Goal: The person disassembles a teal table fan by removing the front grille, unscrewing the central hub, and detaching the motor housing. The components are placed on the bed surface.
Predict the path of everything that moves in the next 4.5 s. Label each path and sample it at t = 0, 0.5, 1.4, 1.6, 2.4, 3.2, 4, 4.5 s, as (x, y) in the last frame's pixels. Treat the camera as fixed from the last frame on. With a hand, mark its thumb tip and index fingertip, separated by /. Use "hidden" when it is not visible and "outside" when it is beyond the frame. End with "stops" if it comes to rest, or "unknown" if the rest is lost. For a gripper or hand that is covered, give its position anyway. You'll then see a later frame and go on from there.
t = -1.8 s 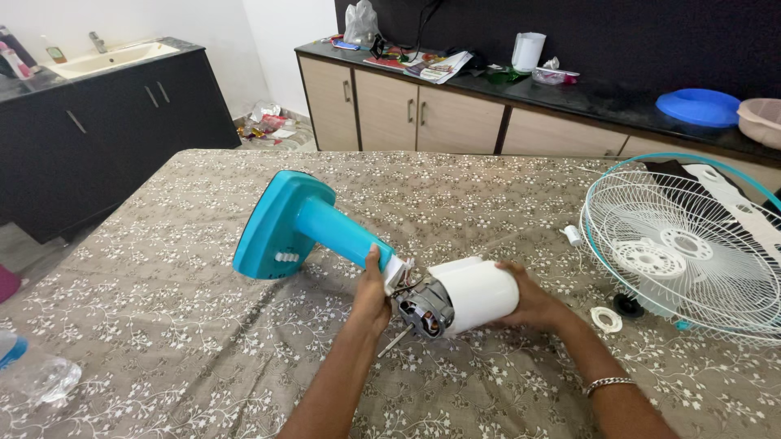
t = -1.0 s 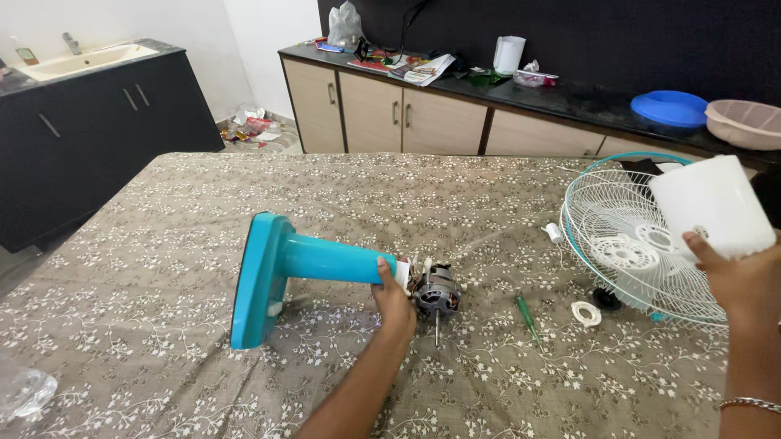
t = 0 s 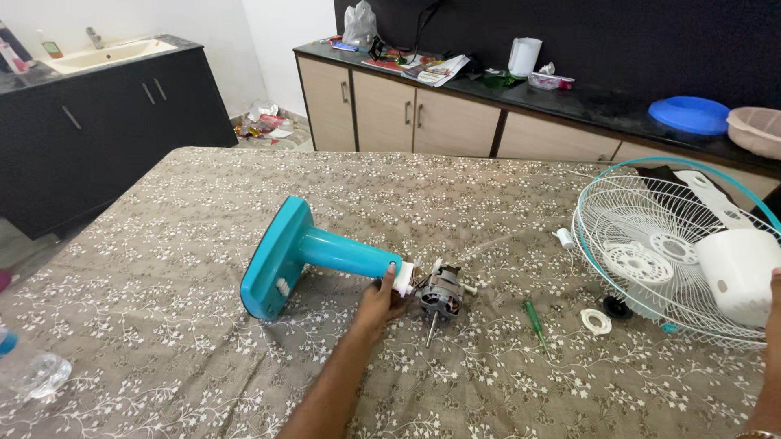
teal fan stand with motor: (332, 251) (328, 254) (333, 252) (333, 250) (330, 250) (330, 253) (323, 258) (310, 264)
green screwdriver: (535, 322) (535, 322) (532, 338) (529, 332) (520, 317) (500, 305) (477, 290) (469, 303)
small white plastic stem: (469, 289) (468, 288) (468, 288) (468, 288) (468, 288) (466, 285) (462, 286) (451, 299)
left hand: (390, 268)/(403, 283) (395, 308)/(387, 293) (428, 327)/(434, 318) (408, 312)/(415, 303) (380, 268)/(391, 271) (375, 265)/(377, 260) (365, 262)/(374, 265) (364, 271)/(353, 293)
right hand: (760, 276)/(760, 282) (541, 306)/(556, 307) (528, 318)/(536, 312) (528, 316)/(540, 310) (518, 327)/(524, 317) (489, 312)/(491, 309) (472, 296)/(472, 286) (459, 308)/(455, 306)

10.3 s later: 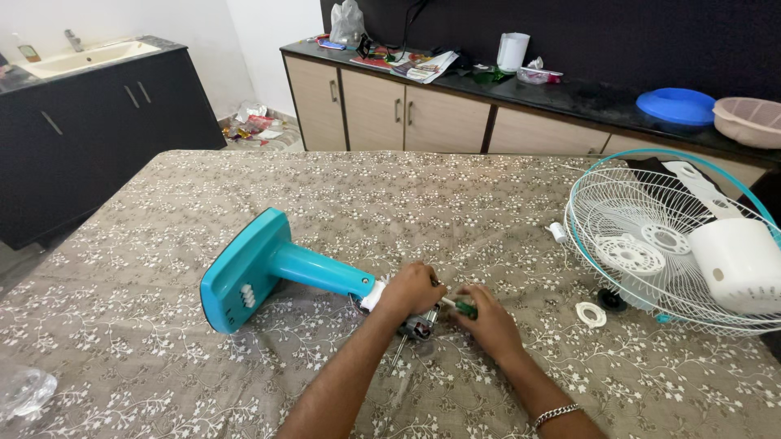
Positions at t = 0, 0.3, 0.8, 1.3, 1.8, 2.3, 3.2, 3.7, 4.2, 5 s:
small white plastic stem: (448, 301) (447, 301) (449, 302) (448, 302) (448, 302) (449, 303) (447, 303) (447, 304) (449, 307) (468, 295)
right hand: (451, 314)/(459, 296) (455, 309)/(459, 287) (449, 314)/(465, 289) (450, 314)/(460, 291) (451, 313)/(464, 289) (454, 316)/(464, 292) (453, 314)/(466, 291) (454, 315)/(461, 293) (458, 314)/(464, 290) (466, 306)/(467, 290)

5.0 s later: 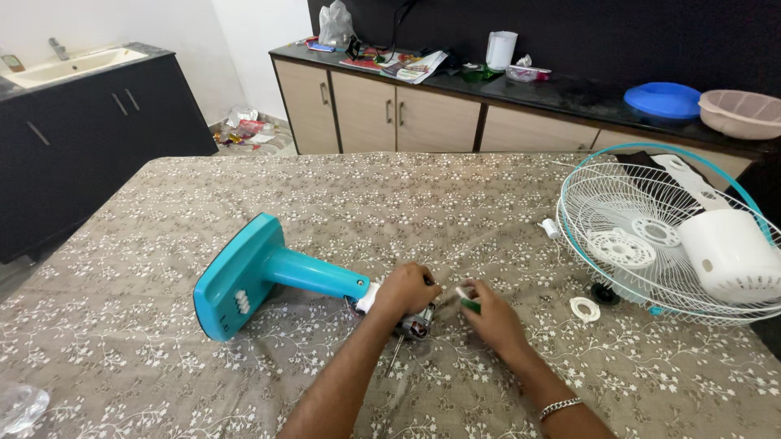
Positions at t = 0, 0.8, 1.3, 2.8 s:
green screwdriver: (471, 305) (569, 305) (550, 302) hidden
small white plastic stem: (463, 294) (558, 294) hidden (559, 303)
left hand: (438, 290)/(428, 284) (435, 289)/(427, 283) (415, 255)/(416, 241) (317, 276)/(335, 266)
right hand: (461, 305)/(462, 289) (557, 308)/(564, 299) (535, 303)/(541, 306) (413, 343)/(412, 303)

